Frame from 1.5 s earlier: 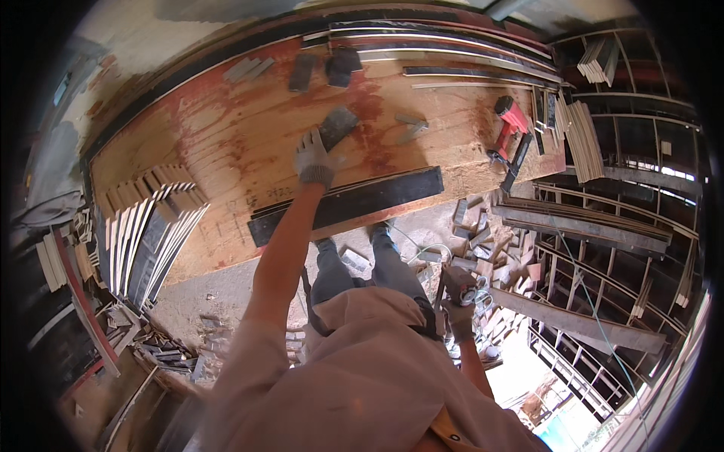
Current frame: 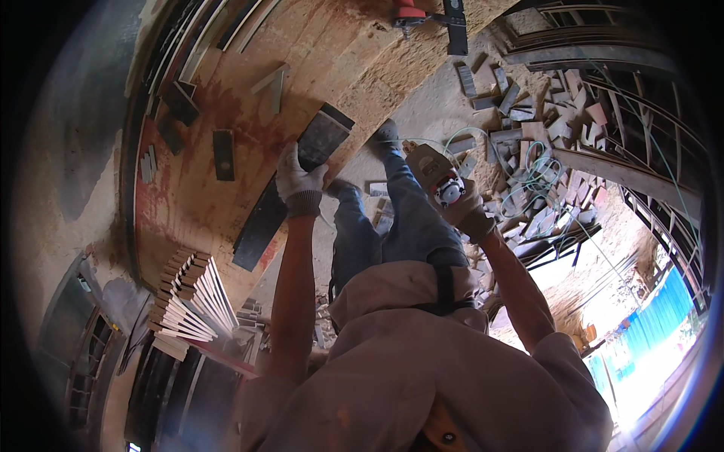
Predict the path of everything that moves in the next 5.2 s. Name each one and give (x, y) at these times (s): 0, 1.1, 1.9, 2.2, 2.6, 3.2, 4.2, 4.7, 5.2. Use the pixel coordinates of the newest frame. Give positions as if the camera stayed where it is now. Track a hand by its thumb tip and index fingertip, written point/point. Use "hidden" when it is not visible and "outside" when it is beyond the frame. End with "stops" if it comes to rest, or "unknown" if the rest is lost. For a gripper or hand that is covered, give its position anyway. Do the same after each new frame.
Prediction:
gray pneumatic nail gun: (434, 175) (380, 163) (363, 153) (356, 148) (370, 151) (336, 176) (350, 193) (440, 182) (408, 187)
short black plywood block: (319, 140) (319, 141) (318, 141) (317, 141) (319, 142) (318, 143) (314, 149) (240, 201) (230, 302)
long black plywood board: (277, 198) (278, 199) (281, 197) (283, 197) (285, 198) (282, 201) (279, 195) (257, 251) (223, 314)
left hand: (323, 165)/(294, 142) (322, 166)/(295, 145) (324, 163)/(296, 143) (325, 162)/(296, 141) (328, 162)/(299, 140) (317, 176)/(290, 155) (321, 174)/(283, 152) (271, 250)/(252, 220) (237, 306)/(204, 305)
right hand: (430, 196)/(443, 184) (387, 186)/(387, 165) (370, 174)/(367, 150) (365, 173)/(369, 150) (376, 175)/(376, 149) (343, 194)/(341, 168) (367, 219)/(368, 186) (433, 207)/(445, 182) (401, 213)/(419, 193)

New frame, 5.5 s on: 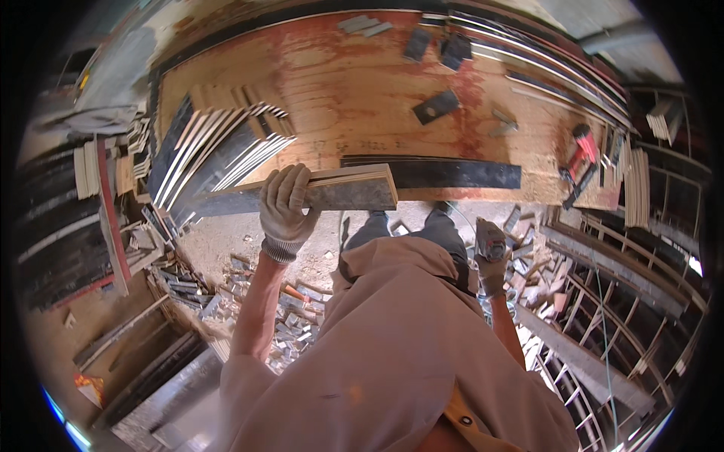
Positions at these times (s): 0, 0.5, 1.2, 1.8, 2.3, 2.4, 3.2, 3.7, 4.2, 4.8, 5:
gray pneumatic nail gun: (490, 241) (493, 240) (488, 275) (506, 304) (523, 274) (525, 274) (523, 258) (525, 239) (514, 213) stops
short black plywood block: (348, 191) (248, 159) (249, 135) hidden hidden hidden hidden hidden hidden hidden hidden
long black plywood board: (283, 195) (204, 193) (214, 164) stops
short black plywood block with a tan spot: (436, 106) (436, 106) (436, 106) (455, 124) (508, 182) (512, 184) (503, 177) stops
left hand: (310, 196)/(306, 168) (239, 182)/(219, 154) (324, 150)/(311, 130) (461, 125)/(436, 119) (503, 187)/(492, 158) (495, 190)/(506, 158) (482, 189)/(490, 160) stops
right hand: (475, 257)/(490, 247) (478, 255)/(487, 248) (468, 275)/(480, 270) (494, 309)/(496, 313) (512, 279)/(511, 283) (515, 278)/(514, 280) (515, 265)/(519, 264) (520, 248)/(524, 240) (510, 224)/(513, 217) stops

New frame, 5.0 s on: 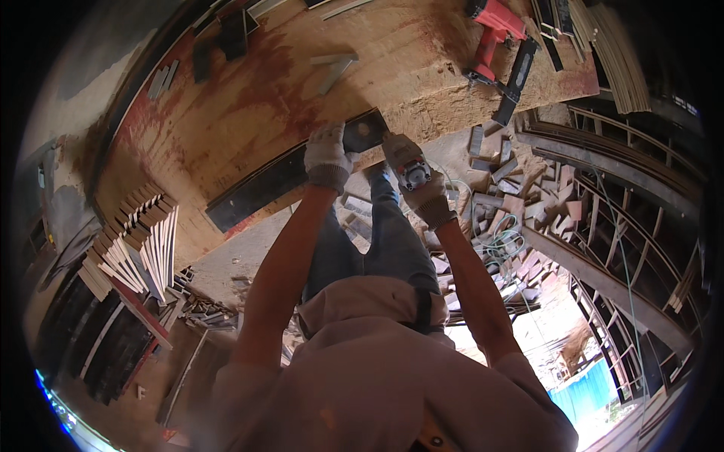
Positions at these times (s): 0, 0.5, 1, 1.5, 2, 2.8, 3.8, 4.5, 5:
gray pneumatic nail gun: (406, 163) (379, 166) (368, 171) (392, 159) (441, 174) (405, 201) (379, 236) (439, 269) (462, 277)
short black plywood block with a tan spot: (360, 133) (354, 135) (353, 136) (350, 136) (214, 229) (134, 255) (134, 255) (134, 255) hidden
long black plywood board: (290, 172) (290, 172) (290, 172) (286, 171) (206, 242) (148, 264) (154, 255) (145, 258) (145, 258)
short black plywood block: (233, 35) (233, 35) (233, 35) (233, 35) (233, 35) (233, 35) (233, 35) (233, 35) (260, 44)
left hand: (354, 152)/(340, 120) (340, 162)/(325, 131) (339, 161)/(326, 132) (357, 152)/(335, 124) (218, 240)/(190, 224) (150, 260)/(147, 262) (144, 270)/(143, 257) (285, 107)/(263, 91) (272, 72)/(252, 67)
right hand: (397, 180)/(408, 164) (376, 188)/(384, 168) (367, 191)/(374, 171) (390, 183)/(397, 172) (423, 204)/(429, 194) (394, 223)/(405, 209) (372, 255)/(378, 252) (420, 280)/(425, 285) (447, 285)/(453, 282)

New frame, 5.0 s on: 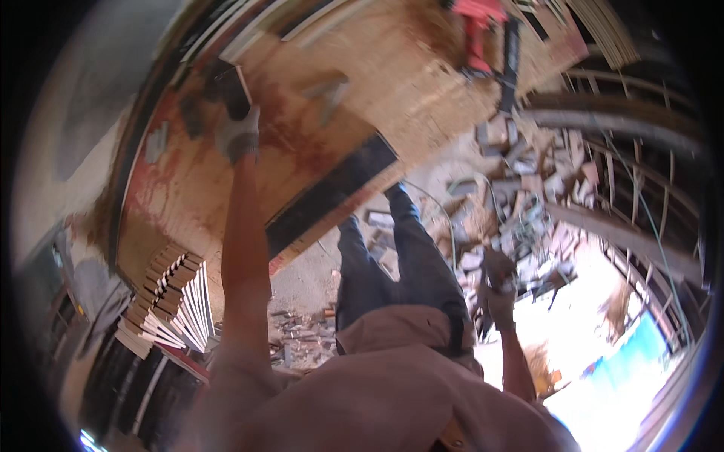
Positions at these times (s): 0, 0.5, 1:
gray pneumatic nail gun: (498, 272) (472, 214) (443, 211)
short black plywood block: (235, 93) (364, 165) (362, 161)
left hand: (257, 117)/(235, 117) (362, 185)/(339, 152) (358, 184)/(338, 150)
right hand: (485, 284)/(490, 279) (458, 234)/(472, 227) (429, 232)/(451, 210)

